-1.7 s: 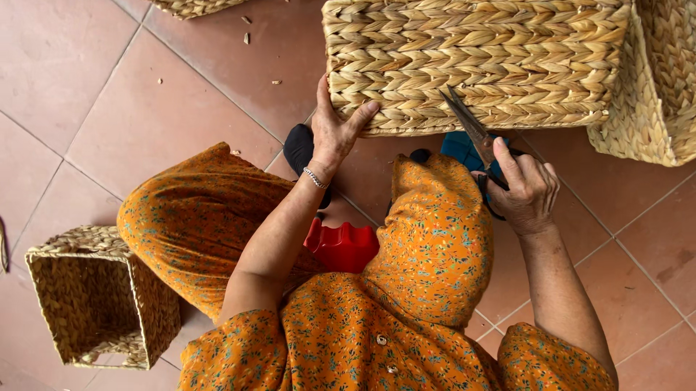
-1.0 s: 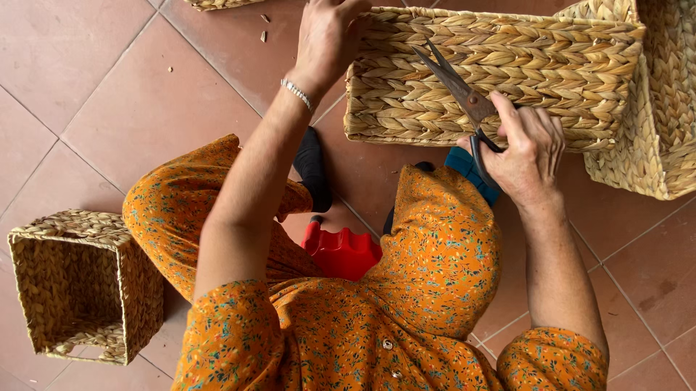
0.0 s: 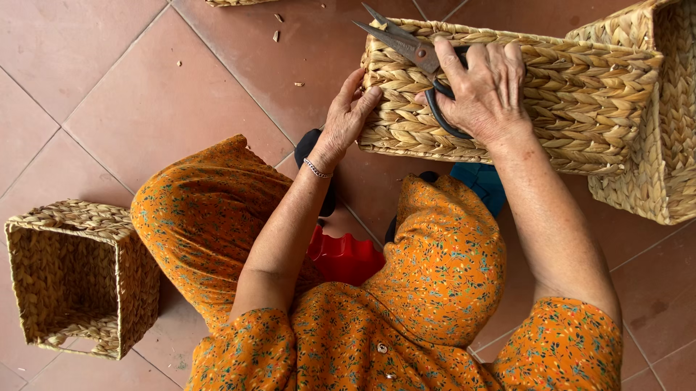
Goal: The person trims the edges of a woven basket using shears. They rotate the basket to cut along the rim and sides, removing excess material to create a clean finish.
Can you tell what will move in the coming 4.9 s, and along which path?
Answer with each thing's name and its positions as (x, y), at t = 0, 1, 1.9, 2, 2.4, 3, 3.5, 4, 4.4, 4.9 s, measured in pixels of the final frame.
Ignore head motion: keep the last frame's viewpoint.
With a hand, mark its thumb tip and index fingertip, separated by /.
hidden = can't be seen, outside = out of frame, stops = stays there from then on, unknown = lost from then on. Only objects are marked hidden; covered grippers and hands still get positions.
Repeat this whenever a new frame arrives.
large rectangular woven basket: (509, 98) (536, 95) (535, 100) (537, 102) (536, 105) (497, 107) (490, 110) (494, 76) (462, 50) (428, 47)
black-handled metal shears: (426, 61) (503, 153) (481, 148) (490, 151) (596, 185) (611, 216) (618, 181) (661, 143) (624, 73) (551, 64)
left hand: (377, 90)/(364, 70) (413, 107)/(417, 97) (413, 88)/(427, 74) (405, 66)/(401, 57) (380, 117)/(377, 111) (371, 130)/(360, 126) (376, 131)/(362, 106) (344, 95)/(338, 57) (446, 69)/outside (352, 103)/(321, 26)
right hand: (421, 101)/(441, 42) (484, 185)/(520, 139) (463, 179)/(494, 136) (473, 176)/(509, 135) (564, 194)/(604, 181) (591, 214)/(627, 210) (633, 174)/(626, 158) (676, 160)/(678, 96) (629, 72)/(620, 23) (566, 59)/(532, 74)

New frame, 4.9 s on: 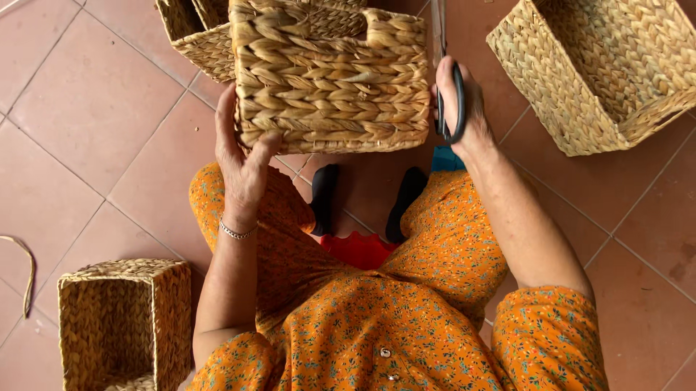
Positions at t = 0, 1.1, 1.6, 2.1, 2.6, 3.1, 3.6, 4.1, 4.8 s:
large rectangular woven basket: (331, 76) (399, 106) (401, 119) (398, 122) (408, 116) (405, 117) (405, 120) (396, 125) (397, 134)
black-handled metal shears: (444, 63) (489, 180) (481, 190) (495, 203) (491, 202) (485, 204) (485, 207) (481, 212) (469, 168)
left hand: (274, 132)/(236, 82) (342, 155)/(313, 113) (343, 168)/(313, 123) (343, 170)/(304, 120) (402, 195)/(414, 160) (373, 140)/(371, 109) (410, 130)/(420, 112) (403, 114)/(407, 106) (412, 113)/(419, 102)
right hand: (450, 56)/(436, 76) (479, 205)/(505, 170) (469, 219)/(497, 179) (480, 233)/(509, 194) (478, 232)/(507, 196) (473, 231)/(497, 195) (473, 236)/(500, 201) (467, 237)/(495, 202) (459, 195)/(483, 157)

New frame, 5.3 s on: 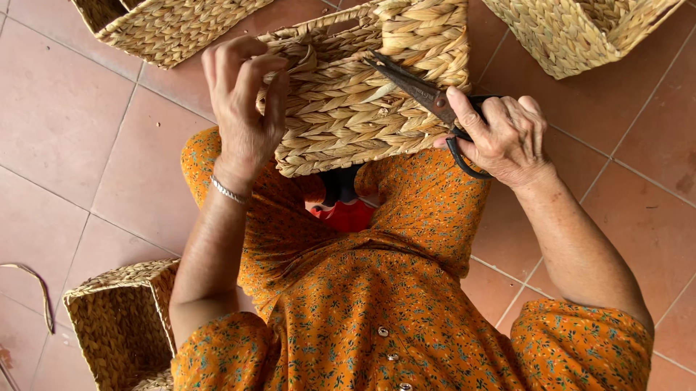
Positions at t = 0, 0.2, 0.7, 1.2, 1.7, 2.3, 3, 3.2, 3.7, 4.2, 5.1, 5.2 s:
large rectangular woven basket: (364, 87) (355, 84) (355, 69) (266, 57) (242, 65) (289, 65) (339, 53) (342, 56) (356, 58) (355, 75) (339, 53) (334, 63)
black-handled metal shears: (439, 104) (445, 104) (509, 58) (423, 61) (430, 39) (463, 14) (500, 26) (507, 21) (502, 12) (544, 9) (599, 49) (614, 70)
left hand: (286, 77)/(278, 60) (299, 98)/(235, 55) (268, 61)/(227, 29) (262, 87)/(204, 43) (212, 128)/(159, 85) (196, 149)/(163, 101) (245, 120)/(233, 91) (242, 116)/(229, 85) (251, 112)/(234, 86) (243, 132)/(231, 114) (208, 162)/(178, 86) (211, 172)/(173, 101)
right hand: (436, 144)/(449, 91) (443, 137)/(465, 84) (493, 74)/(511, 34) (421, 95)/(412, 38) (418, 32)/(423, 38) (462, 20)/(458, 21) (498, 29)/(514, 2) (505, 25)/outside (498, 16)/(511, 2) (523, 14)/outside (584, 78)/(586, 41) (581, 102)/(599, 60)

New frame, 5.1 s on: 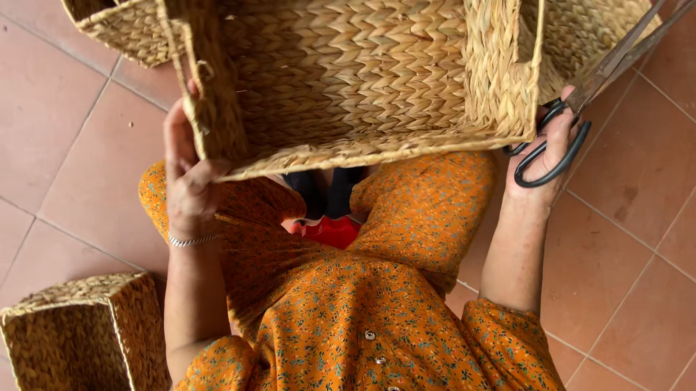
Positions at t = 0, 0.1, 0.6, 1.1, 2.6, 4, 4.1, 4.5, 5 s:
large rectangular woven basket: (359, 78) (356, 88) (358, 116) (353, 132) (359, 140) stops
black-handled metal shears: (582, 98) (595, 116) (597, 180) (592, 191) (488, 183) (505, 170) (508, 168) (511, 164) (502, 166)
left hand: (221, 173)/(196, 96) (224, 184)/(192, 110) (230, 221)/(196, 168) (228, 188)/(187, 156) (271, 191)/(261, 180) stops
right hand: (570, 121)/(569, 89) (567, 142)/(581, 106) (554, 194)/(575, 171) (538, 198)/(584, 173) (506, 172)/(477, 194) (509, 204)/(522, 155) (508, 204)/(524, 155) (512, 196)/(526, 152) (527, 181)/(516, 149)

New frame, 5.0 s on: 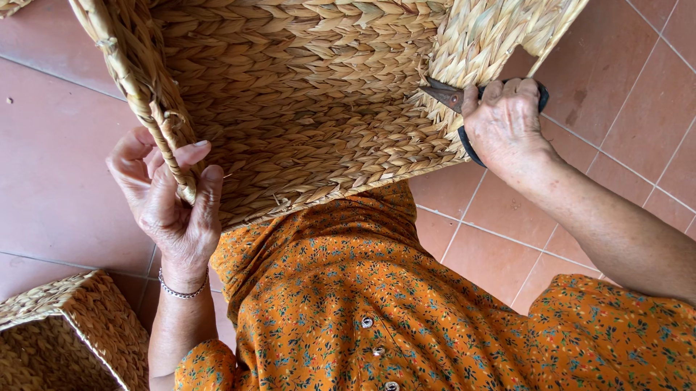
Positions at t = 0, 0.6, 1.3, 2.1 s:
large rectangular woven basket: (310, 98) (306, 99) (318, 76) (299, 72)
black-handled metal shears: (465, 104) (467, 117) (592, 70) outside
left hand: (218, 166)/(205, 153) (212, 163)/(198, 150) (176, 156)/(155, 135) (161, 160)/(135, 133)
right hand: (492, 116)/(478, 84) (484, 138)/(482, 100) (582, 94)/(576, 77) (587, 12)/outside

